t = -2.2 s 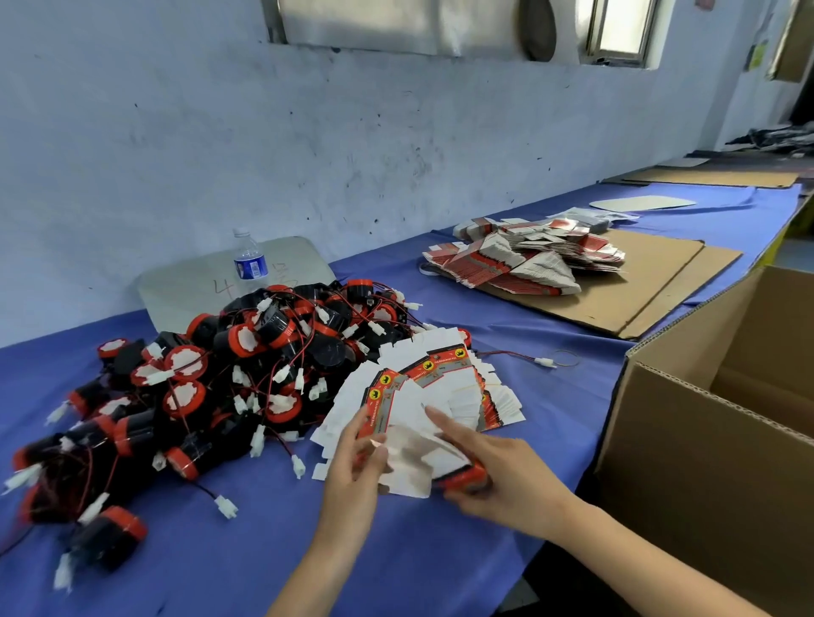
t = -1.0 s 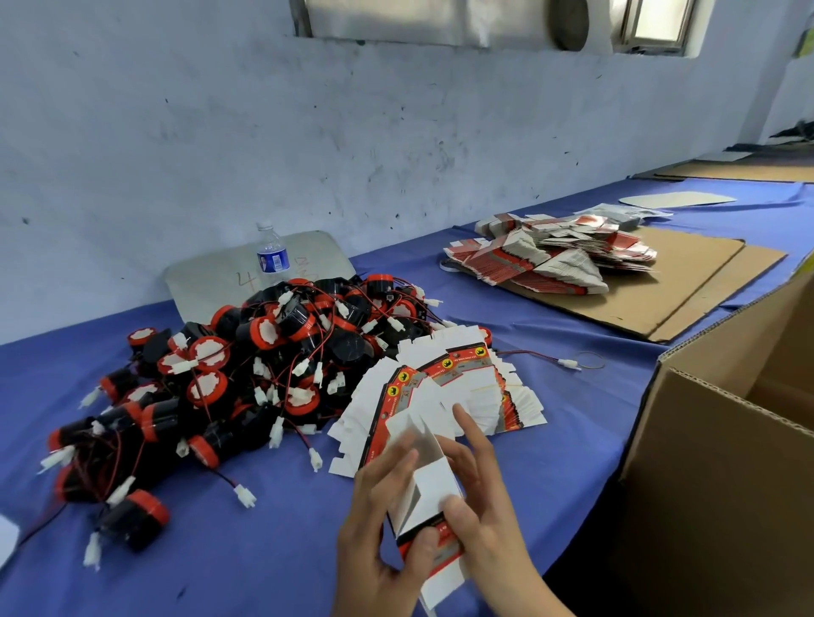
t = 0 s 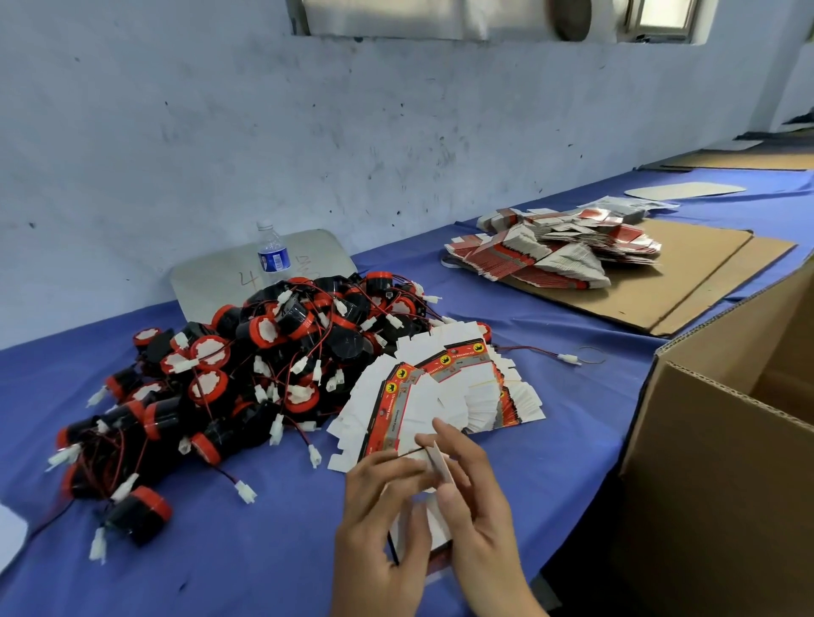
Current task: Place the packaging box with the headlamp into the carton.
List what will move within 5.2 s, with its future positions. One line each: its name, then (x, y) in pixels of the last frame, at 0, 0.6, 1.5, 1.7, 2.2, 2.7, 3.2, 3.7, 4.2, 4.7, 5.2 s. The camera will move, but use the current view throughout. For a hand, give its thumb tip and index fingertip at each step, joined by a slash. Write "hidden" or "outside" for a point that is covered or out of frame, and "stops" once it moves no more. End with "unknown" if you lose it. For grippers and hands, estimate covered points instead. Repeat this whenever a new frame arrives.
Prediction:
red and white packaging box: (422, 515) (404, 527) (404, 524) (385, 535) (389, 572) (382, 559) (389, 526) (402, 519) (402, 501) stops
black and red wired headlamp: (139, 515) (139, 515) (137, 514) (177, 481) (378, 566) (368, 543) (384, 527) (381, 530) (387, 506) stops
left hand: (421, 492)/(440, 467) (416, 522)/(413, 449) (177, 513)/(152, 487) (217, 456)/(168, 448) (413, 601)/(367, 479) (395, 577)/(368, 463) (399, 559)/(346, 464) (411, 564)/(411, 548) (417, 533)/(412, 519) (419, 536)/(416, 524) (422, 538)/(415, 519)
right hand: (426, 467)/(427, 425) (414, 513)/(388, 464) (375, 605)/(358, 511) outside/(324, 570) (444, 516)/(454, 444) (349, 571)/(358, 484) (374, 571)/(397, 532) (440, 471)/(456, 451) (423, 449)/(422, 437) (427, 478)/(423, 467) (425, 493)/(432, 461)

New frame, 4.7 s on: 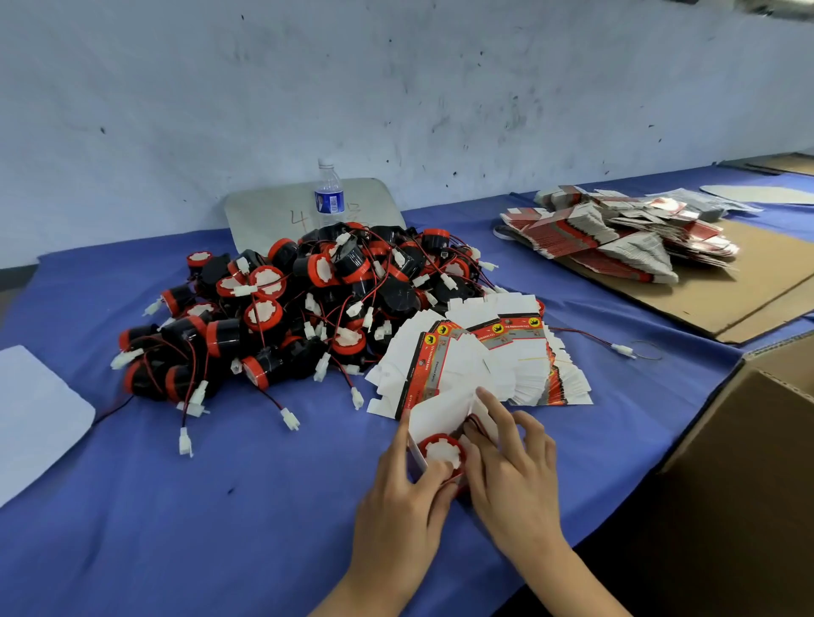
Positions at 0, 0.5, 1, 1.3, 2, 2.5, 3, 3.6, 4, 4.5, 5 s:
red and white packaging box: (448, 452) (450, 454) (449, 450) (454, 456) (447, 454) (449, 457) (452, 459) (456, 464) (451, 467) (455, 469) (463, 469)
left hand: (459, 490)/(456, 479) (461, 493)/(456, 474) (455, 508)/(454, 477) (455, 488)/(445, 416) (445, 498)/(414, 416) (426, 456)/(413, 406) (442, 476)/(460, 434) (449, 486)/(465, 465) (433, 470)/(432, 422) (425, 456)/(435, 436) (437, 459)/(440, 449)
right hand: (476, 438)/(469, 427) (467, 452)/(477, 423) (466, 435)/(462, 438) (469, 439)/(468, 446) (462, 451)/(460, 426) (467, 442)/(469, 403) (473, 432)/(475, 424) (457, 441)/(443, 412) (439, 468)/(429, 439) (452, 469)/(440, 448) (458, 471)/(447, 457)

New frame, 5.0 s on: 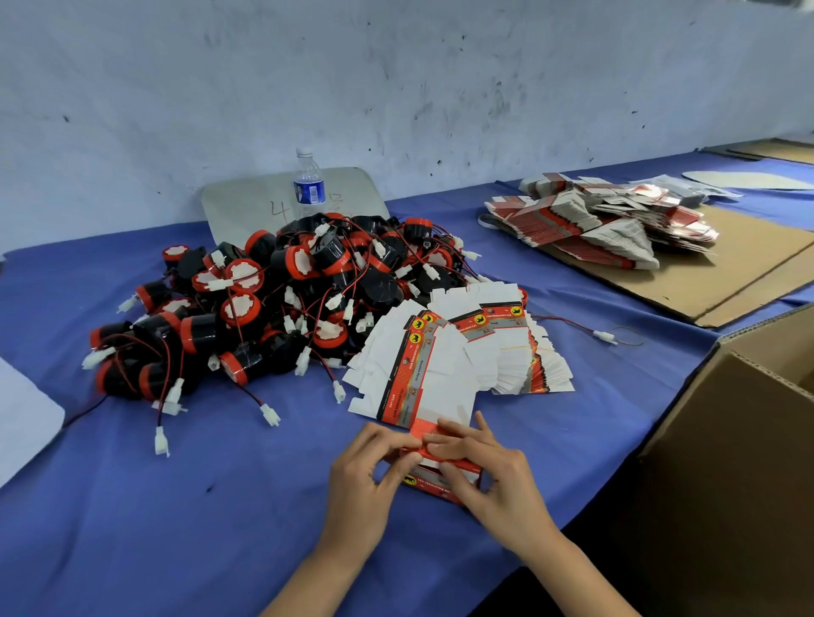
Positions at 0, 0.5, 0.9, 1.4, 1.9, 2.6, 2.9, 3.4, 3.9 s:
red and white packaging box: (443, 461) (443, 460) (448, 462) (444, 462) (431, 460) (435, 462) (441, 460) (457, 481) outside
left hand: (418, 450)/(421, 441) (426, 443)/(427, 434) (431, 438)/(428, 431) (440, 466)/(440, 420) (440, 472)/(438, 418) (415, 455)/(440, 406) (425, 464)/(441, 419) (464, 516)/(444, 461) (415, 463)/(426, 424)
right hand: (440, 461)/(428, 449) (446, 450)/(430, 439) (451, 446)/(436, 439) (447, 454)/(429, 440) (445, 469)/(421, 442) (456, 487)/(422, 430) (451, 482)/(439, 429) (453, 511)/(463, 462) outside/(807, 289)

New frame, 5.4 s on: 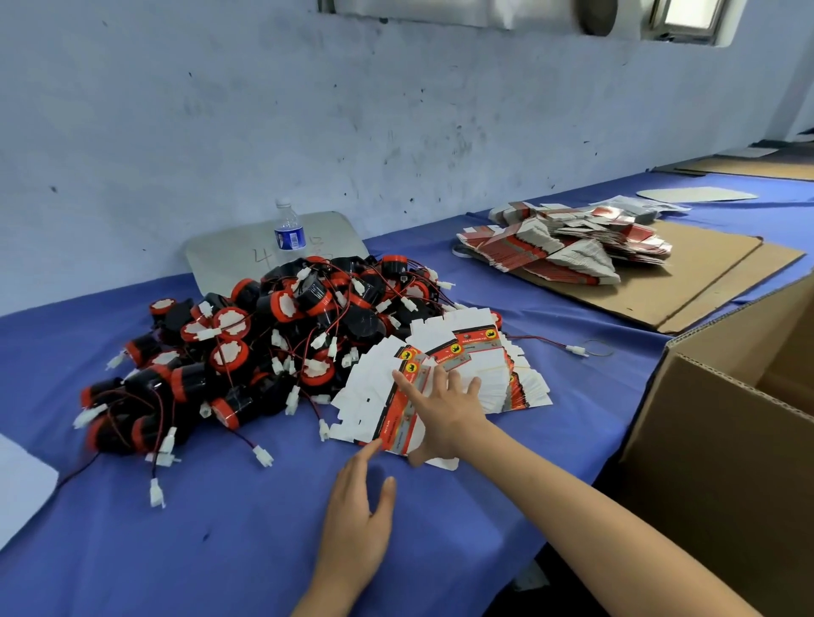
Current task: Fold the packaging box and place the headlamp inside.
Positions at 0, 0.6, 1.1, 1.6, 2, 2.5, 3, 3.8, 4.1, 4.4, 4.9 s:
red and white packaging box: (397, 413) (399, 439) (385, 460) (382, 490) (389, 480) (404, 497) (402, 502) (414, 509) (407, 508) (395, 503) (397, 497)
left hand: (391, 473)/(383, 436) (365, 465)/(349, 427) (410, 488)/(304, 422) (420, 519)/(317, 434) (395, 496)/(292, 432) (410, 507)/(392, 448) (413, 512)/(400, 465) (428, 521)/(419, 480) (426, 521)/(382, 469) (420, 523)/(374, 457) (427, 514)/(373, 450)
right hand: (405, 460)/(396, 366) (414, 488)/(424, 385) (389, 481)/(401, 418) (367, 556)/(365, 455) (393, 473)/(401, 404) (403, 467)/(391, 421) (398, 465)/(388, 414) (419, 435)/(386, 449) (401, 480)/(369, 455) (401, 479)/(357, 435) (394, 467)/(373, 423)

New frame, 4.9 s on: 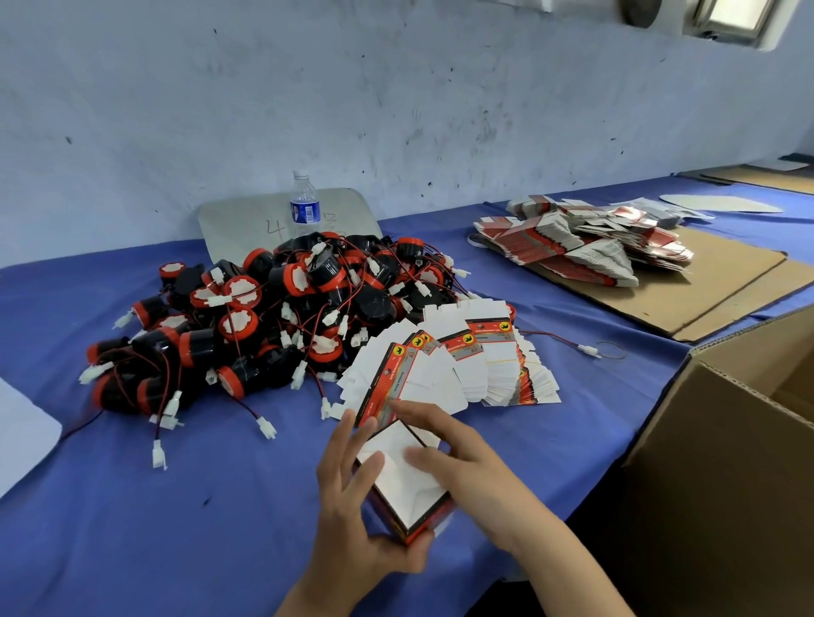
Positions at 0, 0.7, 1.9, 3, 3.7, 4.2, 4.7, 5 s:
red and white packaging box: (404, 481) (418, 444) (450, 475) (458, 478) (450, 478) (444, 460) (447, 470) (447, 468)
black and red wired headlamp: (242, 378) (242, 378) (422, 442) (442, 473) (442, 475) hidden hidden hidden
left hand: (434, 501)/(386, 432) (416, 477)/(382, 407) (407, 470)/(444, 413) (450, 519)/(452, 484) (446, 513)/(453, 464) (440, 514)/(453, 470) (429, 504)/(455, 457) (433, 503)/(452, 448)
right hand: (403, 451)/(384, 405) (417, 462)/(401, 358) (516, 382)/(496, 358) (460, 415)/(471, 402) (480, 506)/(475, 466) (468, 476)/(457, 475) (455, 515)/(450, 453) (471, 516)/(460, 462)

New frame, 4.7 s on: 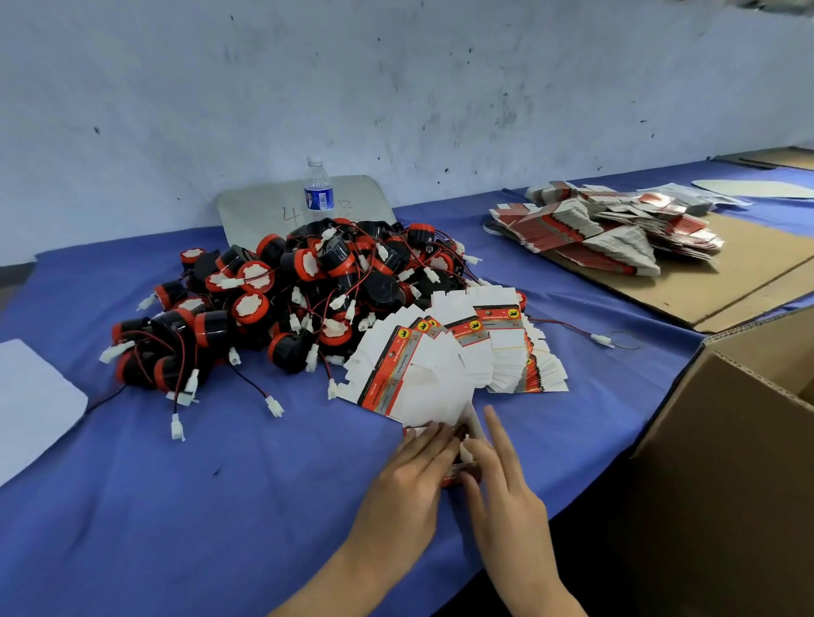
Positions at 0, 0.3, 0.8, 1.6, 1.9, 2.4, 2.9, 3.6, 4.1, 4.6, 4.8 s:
red and white packaging box: (445, 452) (446, 450) (447, 448) (452, 452) (451, 459) (443, 457) (441, 457) (438, 456) (439, 477) (704, 341) outside
left hand: (427, 485)/(454, 440) (432, 484)/(451, 431) (442, 481)/(462, 442) (445, 459)/(462, 439) (443, 464)/(456, 460) (413, 436)/(424, 436) (416, 446)/(425, 437) (415, 456)/(425, 439) (433, 497)/(431, 435) (378, 423)/(428, 359) (388, 424)/(444, 386)
right hand: (453, 496)/(448, 435) (469, 499)/(460, 445) (468, 456)/(459, 442) (454, 392)/(433, 392) (448, 429)/(438, 414) (439, 461)/(431, 440) (438, 462)/(430, 435) (443, 465)/(433, 438) (446, 471)/(443, 441) (719, 355)/(686, 352) outside/(737, 323)

